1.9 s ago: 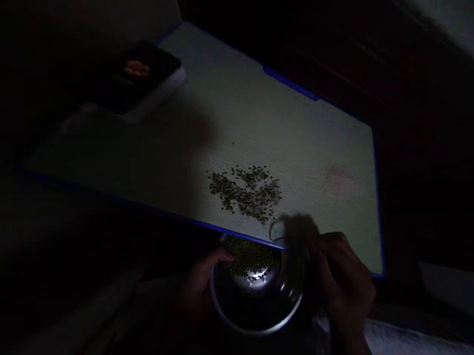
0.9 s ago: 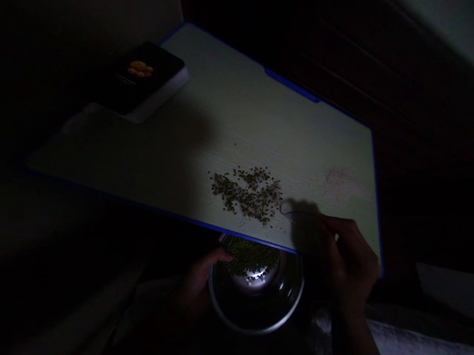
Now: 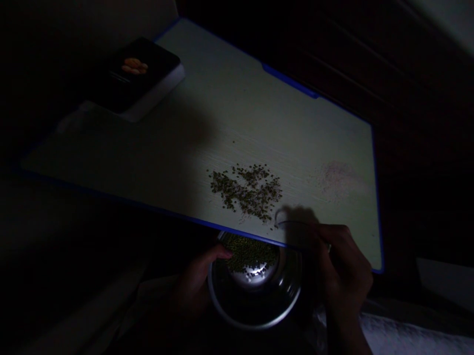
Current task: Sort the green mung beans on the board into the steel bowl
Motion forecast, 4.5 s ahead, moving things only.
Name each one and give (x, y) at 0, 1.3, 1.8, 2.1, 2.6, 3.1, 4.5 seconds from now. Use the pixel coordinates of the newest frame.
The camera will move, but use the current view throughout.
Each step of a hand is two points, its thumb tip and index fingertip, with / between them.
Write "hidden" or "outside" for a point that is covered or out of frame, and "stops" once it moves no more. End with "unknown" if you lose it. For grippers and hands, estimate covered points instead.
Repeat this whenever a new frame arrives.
small metal spoon: (298, 223) (300, 230) (296, 228) (295, 222) (293, 226) (294, 230) (289, 228)
right hand: (314, 243)/(308, 236) (319, 248)/(314, 243) (312, 248)/(307, 241) (312, 244)/(306, 235) (315, 246)/(304, 237) (317, 248)/(308, 239) (301, 252)/(299, 238)

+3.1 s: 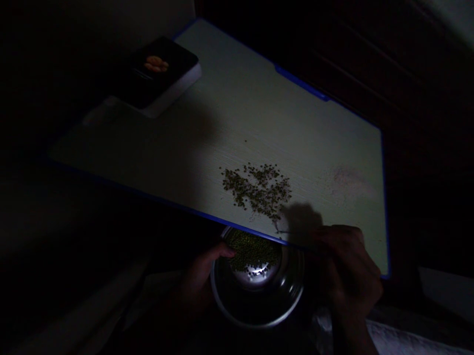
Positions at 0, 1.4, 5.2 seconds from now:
small metal spoon: (300, 232) (296, 229) (336, 216)
right hand: (323, 251)/(314, 241) (306, 254)/(305, 240) (350, 230)/(349, 221)

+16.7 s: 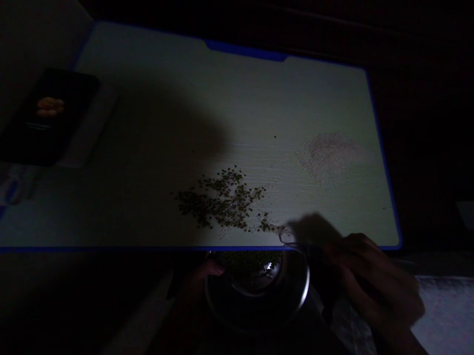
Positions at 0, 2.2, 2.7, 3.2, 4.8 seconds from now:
small metal spoon: (311, 246) (321, 226) (314, 214) (305, 208) (304, 244)
right hand: (334, 267)/(328, 256) (344, 240)/(338, 232) (332, 234)/(326, 225) (325, 229)/(317, 218) (333, 258)/(326, 247)

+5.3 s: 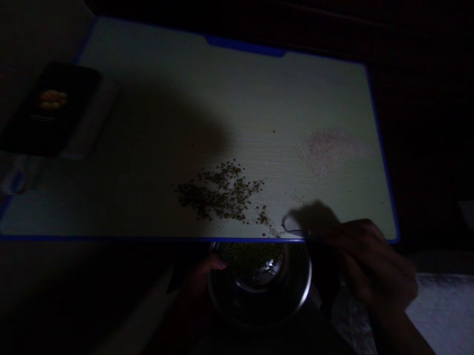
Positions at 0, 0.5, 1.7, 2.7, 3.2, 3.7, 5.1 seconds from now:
small metal spoon: (310, 233) (311, 211) (303, 232) (299, 239) (302, 218) (296, 222) (293, 231)
right hand: (336, 252)/(328, 241) (335, 229)/(326, 219) (324, 244)/(312, 236) (325, 250)/(314, 242) (323, 238)/(317, 228) (319, 237)/(311, 229) (315, 250)/(305, 242)

